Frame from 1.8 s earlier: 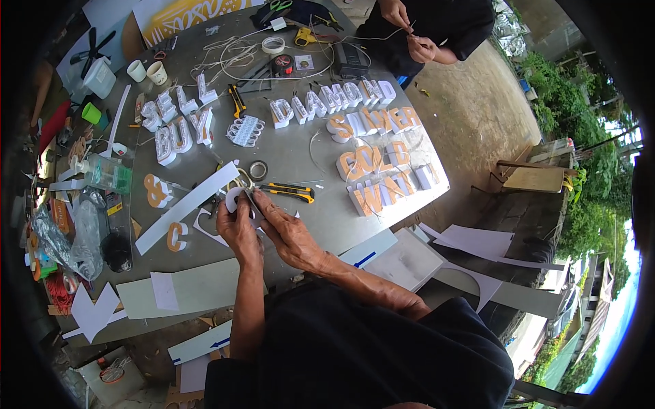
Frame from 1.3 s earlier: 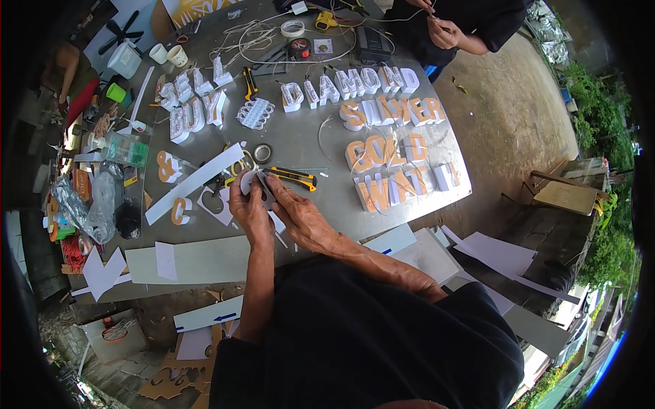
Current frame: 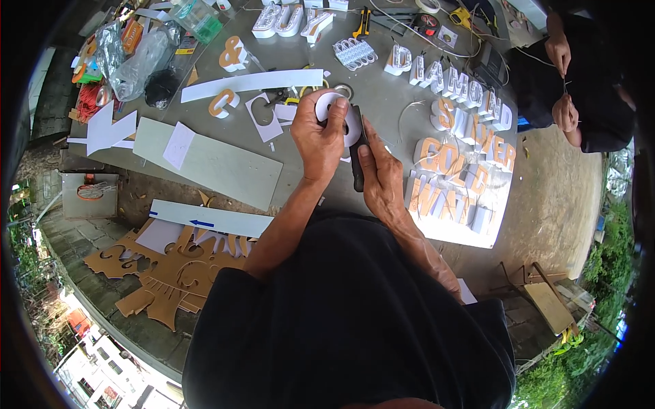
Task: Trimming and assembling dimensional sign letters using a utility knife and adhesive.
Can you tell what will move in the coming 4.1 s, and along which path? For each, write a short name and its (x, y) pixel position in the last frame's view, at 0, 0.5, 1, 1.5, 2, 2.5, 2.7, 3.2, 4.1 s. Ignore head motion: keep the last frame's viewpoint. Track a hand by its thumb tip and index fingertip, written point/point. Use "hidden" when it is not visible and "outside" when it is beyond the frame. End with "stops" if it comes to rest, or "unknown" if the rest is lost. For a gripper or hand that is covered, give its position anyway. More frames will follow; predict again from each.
black sanding block: (357, 148) (353, 144) (356, 132) (358, 131) (359, 145) (356, 153) (355, 150) (382, 123) (356, 138)
left hand: (346, 102)/(337, 98) (342, 97)/(334, 92) (346, 103)/(339, 97) (350, 106)/(341, 99) (337, 101)/(331, 98) (347, 109)/(342, 103) (350, 111)/(345, 105) (350, 111)/(347, 106) (350, 119)/(348, 117)
right hand: (364, 143)/(366, 113) (360, 147)/(367, 115) (357, 144)/(363, 111) (361, 141)/(366, 110) (367, 149)/(372, 116) (363, 146)/(365, 116) (361, 151)/(365, 121) (386, 123)/(389, 106) (362, 135)/(367, 110)

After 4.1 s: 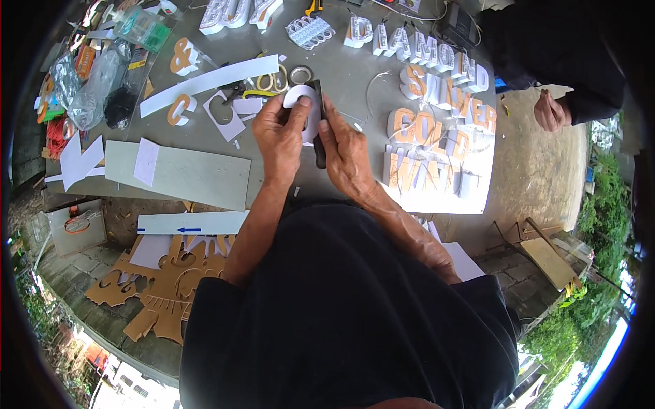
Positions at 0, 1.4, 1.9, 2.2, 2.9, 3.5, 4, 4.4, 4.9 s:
flat white letter C cutout: (303, 107) (317, 120) (293, 110) (311, 114) (317, 110) (320, 114) (300, 110) (297, 115) (310, 118)
black sanding block: (318, 124) (328, 132) (342, 132) (323, 112) (327, 132) (329, 114) (326, 146) (333, 125) (328, 122)
left hand: (309, 104)/(308, 102) (321, 111)/(319, 111) (293, 98)/(291, 94) (313, 104)/(311, 100) (320, 102)/(318, 103) (322, 106)/(319, 107) (305, 103)/(302, 100) (298, 106)/(296, 100) (310, 112)/(310, 110)
right hand: (324, 120)/(326, 92) (336, 124)/(337, 95) (351, 135)/(352, 107) (332, 121)/(332, 89) (334, 125)/(339, 98) (337, 122)/(339, 97) (339, 141)/(340, 110) (345, 128)/(347, 97) (336, 127)/(336, 93)

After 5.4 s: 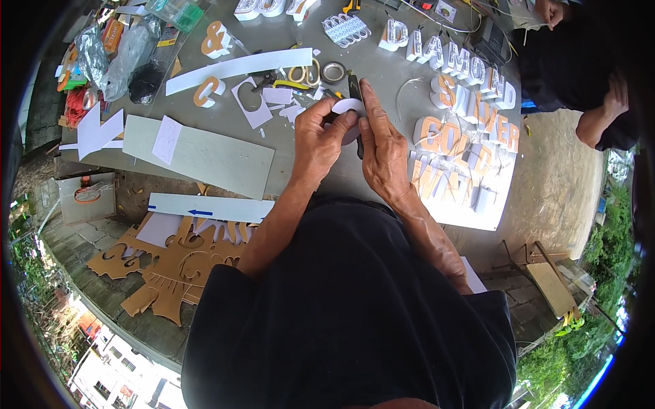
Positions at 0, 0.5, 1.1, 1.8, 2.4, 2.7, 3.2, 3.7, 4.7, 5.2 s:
flat white letter C cutout: (350, 116) (355, 118) (359, 124) (348, 120) (353, 126) (359, 131) (346, 128) (354, 132) (336, 127) (340, 128)
black sanding block: (357, 112) (371, 125) (364, 124) (356, 148) (363, 141) (369, 136) (364, 156) (377, 125) (362, 123) (366, 147)
left hand: (356, 113)/(353, 109) (356, 115)/(358, 110) (363, 121)/(361, 118) (351, 111)/(352, 109) (355, 119)/(355, 114) (358, 124)/(360, 120) (352, 122)/(353, 118) (361, 130)/(356, 120) stops
right hand: (366, 126)/(370, 89) (381, 129)/(385, 98) (371, 137)/(374, 103) (369, 143)/(368, 109) (376, 134)/(372, 102) (378, 136)/(374, 104) (376, 153)/(371, 123) (377, 131)/(384, 110) (368, 136)/(369, 103) (372, 145)/(372, 113)

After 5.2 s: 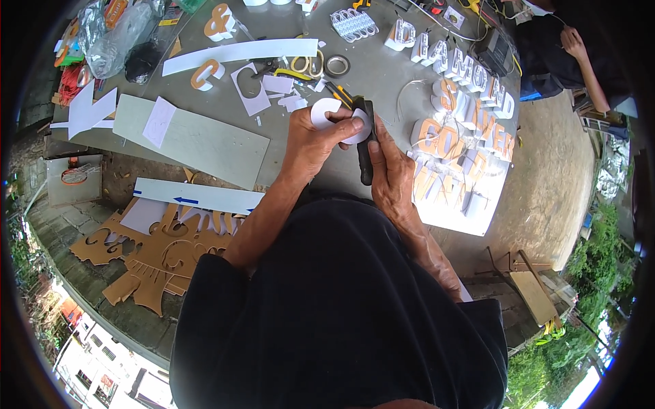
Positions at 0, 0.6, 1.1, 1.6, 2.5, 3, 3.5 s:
flat white letter C cutout: (339, 119) (338, 121) (338, 126) (341, 132) (333, 135) (325, 129) (326, 117)
left hand: (358, 120)/(356, 117) (357, 125)/(355, 122) (357, 134)/(354, 129) (357, 142)/(353, 136) (348, 145)/(345, 139) (343, 132)/(339, 128) (346, 119)/(346, 114)
right hand: (370, 138)/(373, 106) (370, 140)/(372, 106) (376, 147)/(372, 115) (377, 153)/(375, 117) (387, 168)/(375, 130) (378, 147)/(379, 113) (363, 146)/(367, 105)

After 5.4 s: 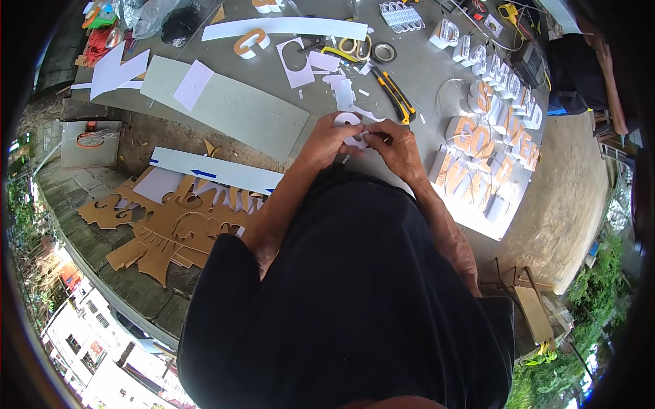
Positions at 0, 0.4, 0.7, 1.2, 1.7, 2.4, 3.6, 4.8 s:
flat white letter C cutout: (350, 128) (362, 122) (395, 129) (385, 115) (343, 87) (300, 76) (369, 130) (362, 123)
3D letter C with brown face and white sides: (251, 43) (251, 43) (251, 43) (251, 43) (258, 43) (289, 77) (362, 128) (350, 119)
left hand: (360, 123)/(363, 118) (354, 135)/(358, 131) (333, 126)/(332, 121) (257, 75)/(240, 56) (262, 54)/(259, 41) (286, 80)/(311, 71) (343, 131)/(365, 119) (355, 146)/(368, 101)
right hand: (367, 136)/(368, 129) (377, 133)/(375, 132) (395, 130)/(398, 123) (385, 126)/(387, 123) (348, 103)/(355, 93) (297, 118)/(291, 93) (367, 161)/(374, 95) (364, 152)/(372, 87)

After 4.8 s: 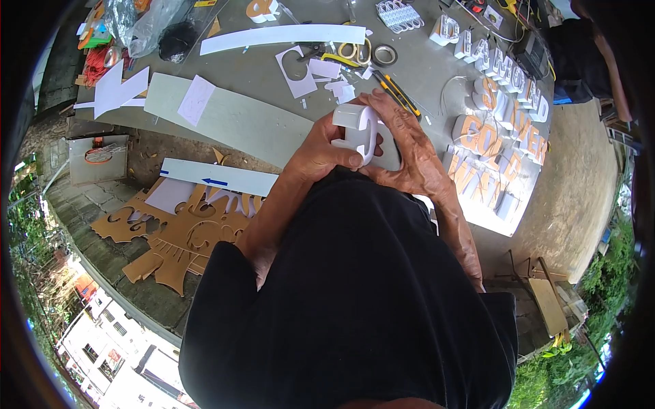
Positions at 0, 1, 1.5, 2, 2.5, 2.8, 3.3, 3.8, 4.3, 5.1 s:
3D letter C with brown face and white sides: (354, 133) (383, 123) (404, 119) (397, 128) (391, 129) (382, 132) (350, 103) (362, 112) (380, 144) (384, 144)
left hand: (361, 158)/(372, 110) (382, 146)/(374, 86) (370, 121)/(380, 123) (362, 118)/(377, 127) (376, 129)/(379, 115) (375, 136)/(375, 118) (329, 98)/(346, 96) (340, 109)/(356, 106) (361, 147)/(372, 122) (369, 155)/(375, 124)
right hand: (370, 163)/(374, 98) (395, 127)/(404, 106) (436, 109)/(417, 104) (421, 117)/(406, 106) (410, 121)/(401, 103) (391, 121)/(390, 107) (397, 127)/(394, 108) (378, 143)/(376, 116) (395, 161)/(383, 143) (411, 140)/(402, 117)

